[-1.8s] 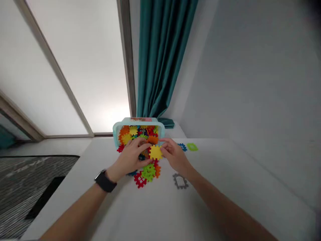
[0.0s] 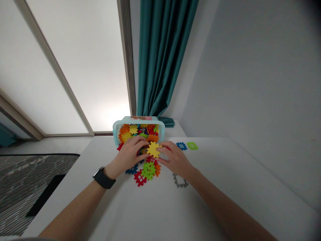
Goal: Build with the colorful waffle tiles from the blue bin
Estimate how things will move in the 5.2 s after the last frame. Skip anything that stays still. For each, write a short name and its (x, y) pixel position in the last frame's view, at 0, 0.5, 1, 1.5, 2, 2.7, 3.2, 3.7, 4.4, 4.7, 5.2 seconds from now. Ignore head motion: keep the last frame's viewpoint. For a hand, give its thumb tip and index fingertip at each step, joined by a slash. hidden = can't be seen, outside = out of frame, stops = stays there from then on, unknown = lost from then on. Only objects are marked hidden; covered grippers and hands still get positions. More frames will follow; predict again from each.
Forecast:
yellow square waffle tile: (153, 149) (152, 150) (152, 154) (155, 150) (157, 152) (190, 160) stops
left hand: (150, 155)/(150, 146) (146, 150)/(149, 147) (145, 151)/(149, 148) (152, 159)/(151, 147) (155, 159)/(154, 148) (163, 179)/(167, 172) (162, 177)/(167, 172) (162, 177)/(167, 172) (162, 177)/(167, 172) (162, 177)/(167, 172) (162, 174)/(166, 170)
right hand: (157, 157)/(155, 151) (159, 157)/(155, 154) (157, 160)/(153, 152) (159, 157)/(156, 151) (161, 159)/(158, 154) (193, 166)/(188, 161) (193, 166)/(187, 162) (193, 165)/(186, 162) (193, 165)/(186, 162) (194, 165)/(187, 160) (190, 164)/(183, 158)

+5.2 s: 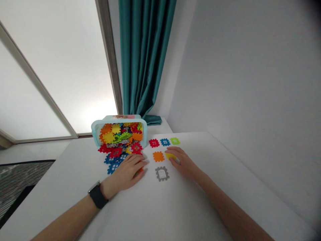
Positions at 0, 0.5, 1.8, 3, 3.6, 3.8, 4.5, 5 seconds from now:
red square waffle tile: hidden (135, 156) (135, 146) (135, 147) (135, 149) (135, 148) (134, 149) (133, 153)
left hand: (144, 171)/(148, 166) (129, 153)/(132, 150) (129, 146)/(128, 151) (131, 151)/(130, 139) (130, 149)/(132, 149) (129, 146)/(133, 145) (130, 147)/(131, 144) (130, 147)/(131, 147)
right hand: (171, 158)/(165, 154) (147, 158)/(142, 158) (141, 145)/(144, 141) (141, 153)/(135, 151) (140, 150)/(139, 150) (140, 149)/(137, 144) (139, 152)/(139, 149) (137, 160)/(134, 157)

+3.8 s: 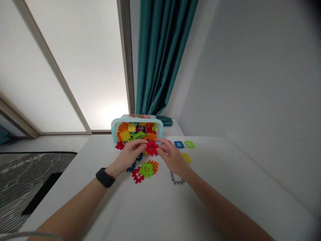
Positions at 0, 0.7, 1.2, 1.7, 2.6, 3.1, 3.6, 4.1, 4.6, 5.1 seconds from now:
red square waffle tile: (152, 148) (151, 148) (150, 153) (152, 149) (153, 150) (153, 150) (160, 149) (169, 144) stops
left hand: (147, 145)/(149, 144) (147, 146)/(148, 143) (147, 146)/(148, 146) (150, 155)/(149, 145) (151, 156)/(149, 147) (151, 156)/(150, 146) (154, 159)/(155, 147) (159, 173)/(164, 165) stops
right hand: (157, 149)/(154, 144) (156, 152)/(156, 150) (154, 160)/(151, 156) (156, 157)/(154, 153) (157, 157)/(154, 150) (157, 157)/(155, 152) (162, 155)/(158, 150) (174, 149)/(171, 144) stops

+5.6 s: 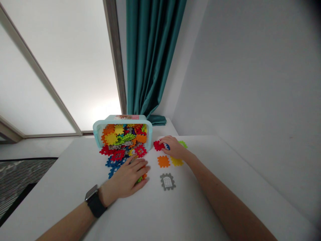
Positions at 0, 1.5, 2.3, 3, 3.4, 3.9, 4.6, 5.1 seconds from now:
blue window waffle tile: (113, 171) (113, 171) (113, 171) (113, 177) (111, 181) (109, 185) (111, 181) (116, 185)
left hand: (147, 180)/(151, 172) (147, 178)/(151, 170) (110, 164)/(115, 162) (107, 184)/(112, 178) (108, 189)/(112, 175) (103, 195)/(107, 182) (107, 188)/(106, 174) (111, 192)/(111, 177)
right hand: (163, 149)/(159, 147) (160, 152)/(154, 152) (134, 169)/(130, 171) (132, 174)/(128, 176) (132, 177)/(129, 181) (130, 182)/(127, 185) (122, 190)/(117, 177) (121, 193)/(115, 181)

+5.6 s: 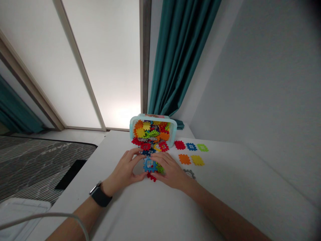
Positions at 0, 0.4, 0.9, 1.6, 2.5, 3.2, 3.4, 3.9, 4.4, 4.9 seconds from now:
blue window waffle tile: (150, 165) (149, 163) (152, 157) stops
left hand: (144, 171)/(147, 157) (143, 169)/(146, 156) (144, 160)/(146, 159) (145, 167)/(144, 155) (146, 168)/(146, 156) (147, 166)/(147, 158) (147, 163)/(147, 166) (147, 162)/(147, 162) (148, 162)/(148, 164) (145, 167)/(147, 156)
right hand: (152, 173)/(149, 160) (155, 170)/(152, 165) (155, 167)/(153, 162) (154, 168)/(150, 165) (156, 168)/(153, 165) (158, 167)/(154, 165) (159, 159)/(156, 159) (156, 157)/(155, 158) (159, 158)/(157, 158) (158, 166)/(155, 167)

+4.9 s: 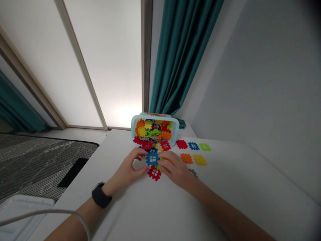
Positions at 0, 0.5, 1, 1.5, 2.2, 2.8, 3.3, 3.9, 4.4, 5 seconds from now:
blue window waffle tile: (152, 159) (151, 160) (153, 161) (155, 159) (187, 150) (194, 144) stops
left hand: (147, 166)/(148, 155) (146, 167)/(148, 155) (148, 168)/(149, 155) (149, 167)/(148, 154) (162, 172)/(167, 165) (164, 164)/(168, 161) stops
right hand: (160, 166)/(157, 166) (159, 168)/(156, 169) (156, 169)/(154, 163) (158, 167)/(156, 161) (191, 156)/(188, 152) (198, 149)/(196, 145) (198, 150)/(196, 145) (197, 150)/(194, 144) stops

